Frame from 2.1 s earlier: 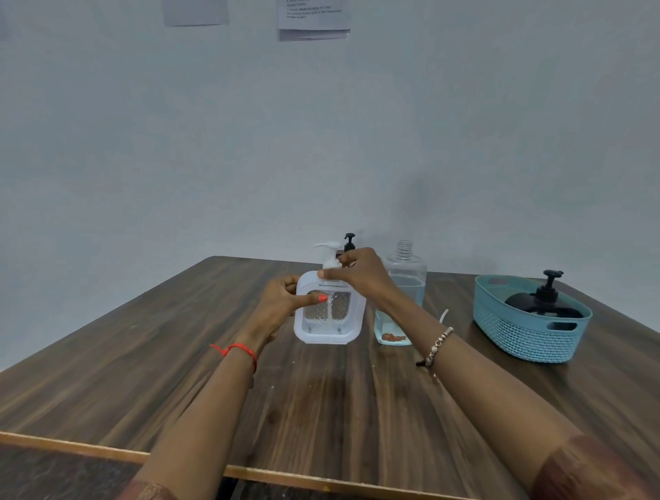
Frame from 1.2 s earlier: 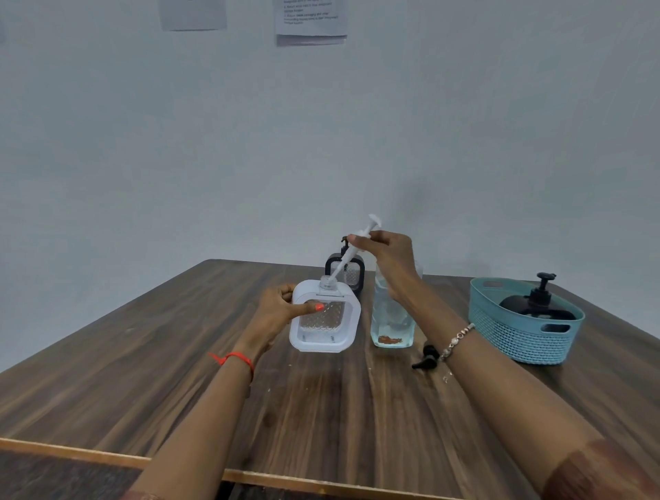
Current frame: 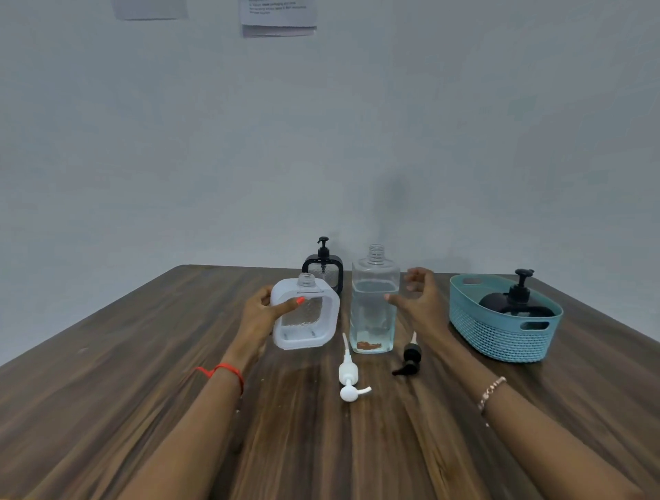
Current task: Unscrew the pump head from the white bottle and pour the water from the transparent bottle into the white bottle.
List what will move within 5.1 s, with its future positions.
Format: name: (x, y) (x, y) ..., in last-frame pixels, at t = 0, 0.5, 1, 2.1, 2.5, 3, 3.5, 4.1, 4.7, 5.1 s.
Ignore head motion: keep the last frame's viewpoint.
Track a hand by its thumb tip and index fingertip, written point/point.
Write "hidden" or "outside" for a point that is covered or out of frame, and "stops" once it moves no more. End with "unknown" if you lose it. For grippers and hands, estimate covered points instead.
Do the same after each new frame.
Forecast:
white square dispenser bottle: (305, 313) (312, 304) (315, 297) (317, 294) (316, 298) (315, 301) (315, 302) (313, 303) stops
tall transparent bottle: (374, 304) (373, 300) (386, 278) (390, 283) (388, 282) stops
left hand: (301, 299)/(291, 287) (310, 294)/(299, 284) (319, 288)/(294, 283) (329, 292)/(298, 288) (328, 294)/(298, 289) (327, 295)/(297, 292) (326, 295)/(295, 291) stops
right hand: (386, 296)/(405, 272) (354, 297)/(372, 278) (362, 292)/(374, 253) (380, 290)/(369, 250) (377, 285)/(367, 248) (381, 287)/(366, 249) (378, 285)/(364, 249) stops

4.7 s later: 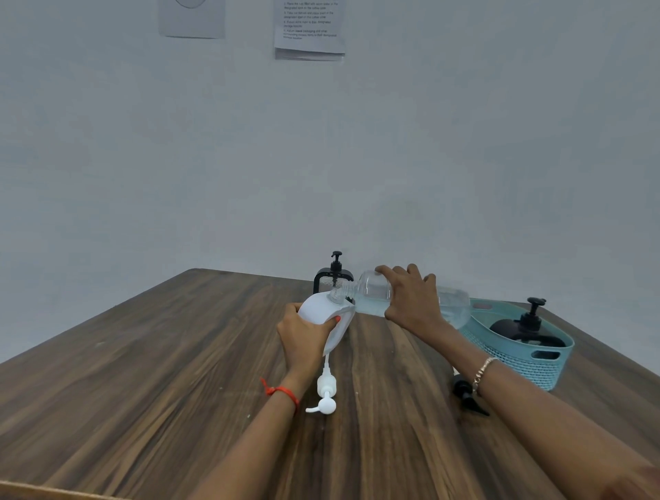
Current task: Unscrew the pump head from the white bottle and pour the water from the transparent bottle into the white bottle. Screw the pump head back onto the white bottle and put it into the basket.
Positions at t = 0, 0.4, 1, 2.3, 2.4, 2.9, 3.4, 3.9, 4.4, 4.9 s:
white pump head: (327, 388) (327, 388) (327, 388) (327, 388) (327, 388) (327, 388) (327, 388) (327, 388) (326, 387) (392, 258)
tall transparent bottle: (405, 299) (406, 299) (406, 299) (406, 301) (408, 301) (406, 304) (404, 318) (410, 327) (421, 337) (421, 337)
right hand: (394, 299)/(378, 266) (396, 300)/(378, 266) (396, 300)/(375, 266) (394, 304)/(375, 267) (395, 304)/(375, 267) (390, 313)/(378, 272) (386, 317)/(398, 289) (396, 307)/(439, 268) (338, 391)/(308, 389) (392, 248)/(393, 239)

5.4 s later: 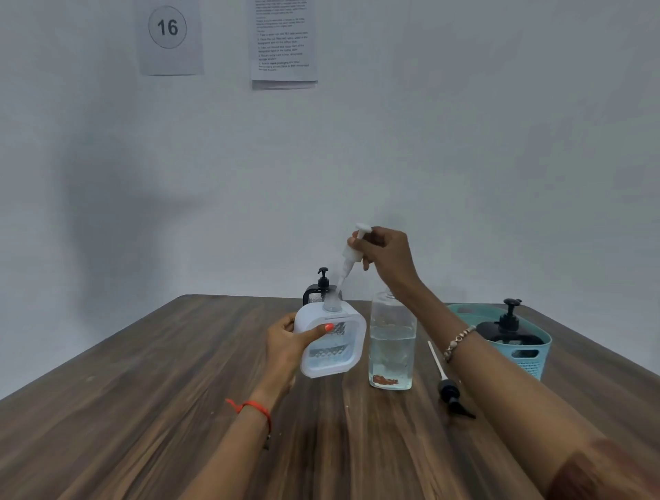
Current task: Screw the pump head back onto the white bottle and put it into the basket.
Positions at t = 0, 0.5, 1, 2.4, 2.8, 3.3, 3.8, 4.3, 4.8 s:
white square dispenser bottle: (331, 338) (335, 335) (334, 336) (344, 335) (345, 335) (345, 336) (347, 334) (359, 336) (454, 289)
white pump head: (353, 250) (335, 288) (335, 289) (343, 288) (344, 289) (348, 286) (347, 287) (362, 286) (458, 240)
left hand: (331, 327)/(315, 316) (334, 321)/(319, 311) (331, 320)/(320, 311) (337, 320)/(327, 307) (338, 320)/(329, 307) (344, 320)/(332, 309) (343, 319)/(332, 308) (359, 319)/(345, 308) (446, 276)/(433, 257)
right hand: (352, 240)/(353, 241) (327, 285)/(335, 297) (345, 299)/(347, 294) (339, 298)/(334, 290) (336, 300)/(334, 292) (328, 294)/(345, 291) (342, 293)/(340, 288) (354, 295)/(367, 278) (467, 273)/(470, 249)

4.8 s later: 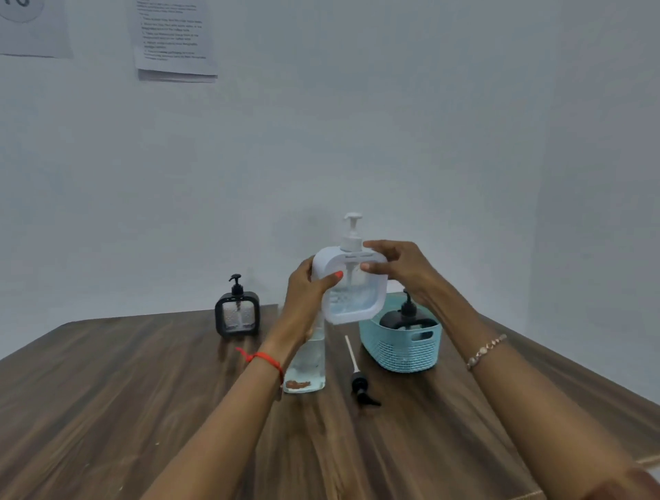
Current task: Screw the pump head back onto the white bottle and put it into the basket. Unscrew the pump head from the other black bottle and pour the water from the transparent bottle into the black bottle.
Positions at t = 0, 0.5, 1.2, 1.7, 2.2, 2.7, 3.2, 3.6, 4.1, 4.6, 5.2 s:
white square dispenser bottle: (351, 286) (392, 265) (386, 302) (386, 308) (386, 309) stops
white pump head: (352, 237) (392, 233) (398, 287) (395, 295) stops
black square dispenser bottle: (237, 314) (237, 314) (237, 314) (237, 314) (237, 314) (237, 314) (237, 314) (237, 314) (237, 314) (209, 328) (213, 371)
black pump head: (237, 288) (237, 288) (237, 288) (237, 288) (237, 288) (237, 288) (237, 288) (237, 288) (236, 288) (213, 289) (213, 320)
left hand: (341, 274)/(330, 255) (383, 257)/(377, 244) (387, 305)/(380, 292) (389, 310)/(379, 320) (392, 306)/(381, 308) (322, 223)/(326, 221) (219, 312)/(219, 311) (228, 319)/(215, 316) (228, 315)/(219, 304) (203, 327)/(195, 314) (200, 359)/(200, 341)
right hand: (360, 268)/(364, 245) (402, 256)/(401, 236) (418, 306)/(404, 295) (419, 309)/(409, 304) (419, 304)/(407, 301) (341, 206)/(338, 196) (233, 312)/(242, 301) (245, 323)/(270, 307) (247, 310)/(260, 301) (195, 295)/(211, 299) (194, 334)/(226, 339)

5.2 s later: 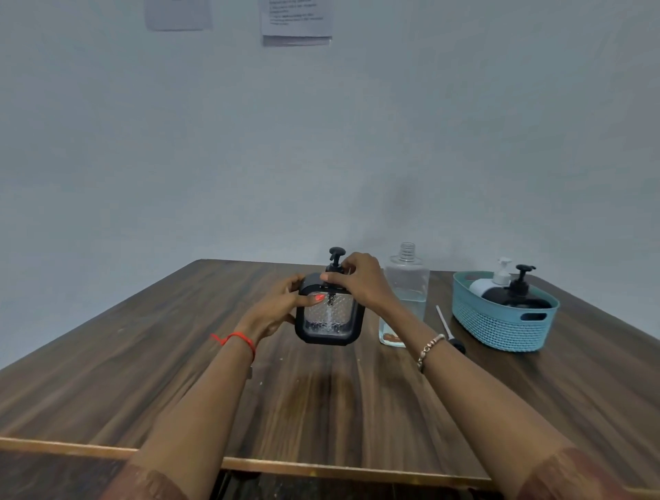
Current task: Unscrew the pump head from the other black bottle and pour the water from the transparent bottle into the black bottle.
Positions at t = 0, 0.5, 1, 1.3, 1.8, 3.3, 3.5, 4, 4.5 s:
tall transparent bottle: (406, 294) (406, 294) (406, 294) (406, 294) (406, 294) (403, 303) (406, 295) (430, 267) (434, 265)
black square dispenser bottle: (330, 309) (331, 312) (332, 308) (326, 307) (321, 310) (336, 295) (342, 292) (353, 292) (355, 293)
black pump head: (335, 266) (336, 269) (335, 262) (330, 260) (348, 235) (352, 358) stops
left hand: (321, 298)/(321, 283) (321, 300)/(321, 281) (323, 297)/(318, 282) (318, 294)/(312, 278) (312, 300)/(305, 283) (334, 289)/(320, 274) (342, 287)/(327, 272) (356, 288)/(341, 271) (361, 289)/(343, 270)
right hand: (321, 276)/(344, 285) (336, 280)/(328, 257) (315, 274)/(338, 275) (319, 274)/(328, 268) (348, 240)/(347, 229) (387, 296)/(405, 280) (391, 291)/(409, 270) (425, 276)/(419, 236) (426, 275)/(413, 234)

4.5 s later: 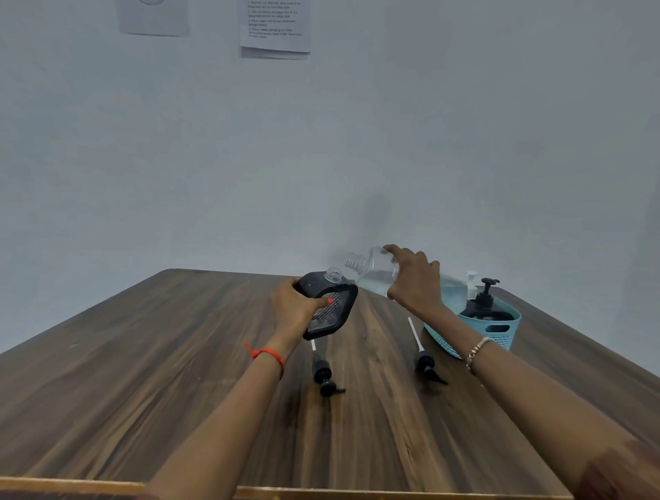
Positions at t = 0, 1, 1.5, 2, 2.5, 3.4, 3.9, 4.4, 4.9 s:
black square dispenser bottle: (326, 305) (329, 311) (330, 313) stops
left hand: (332, 301)/(315, 282) (338, 307)/(317, 290) (337, 310)/(317, 293) stops

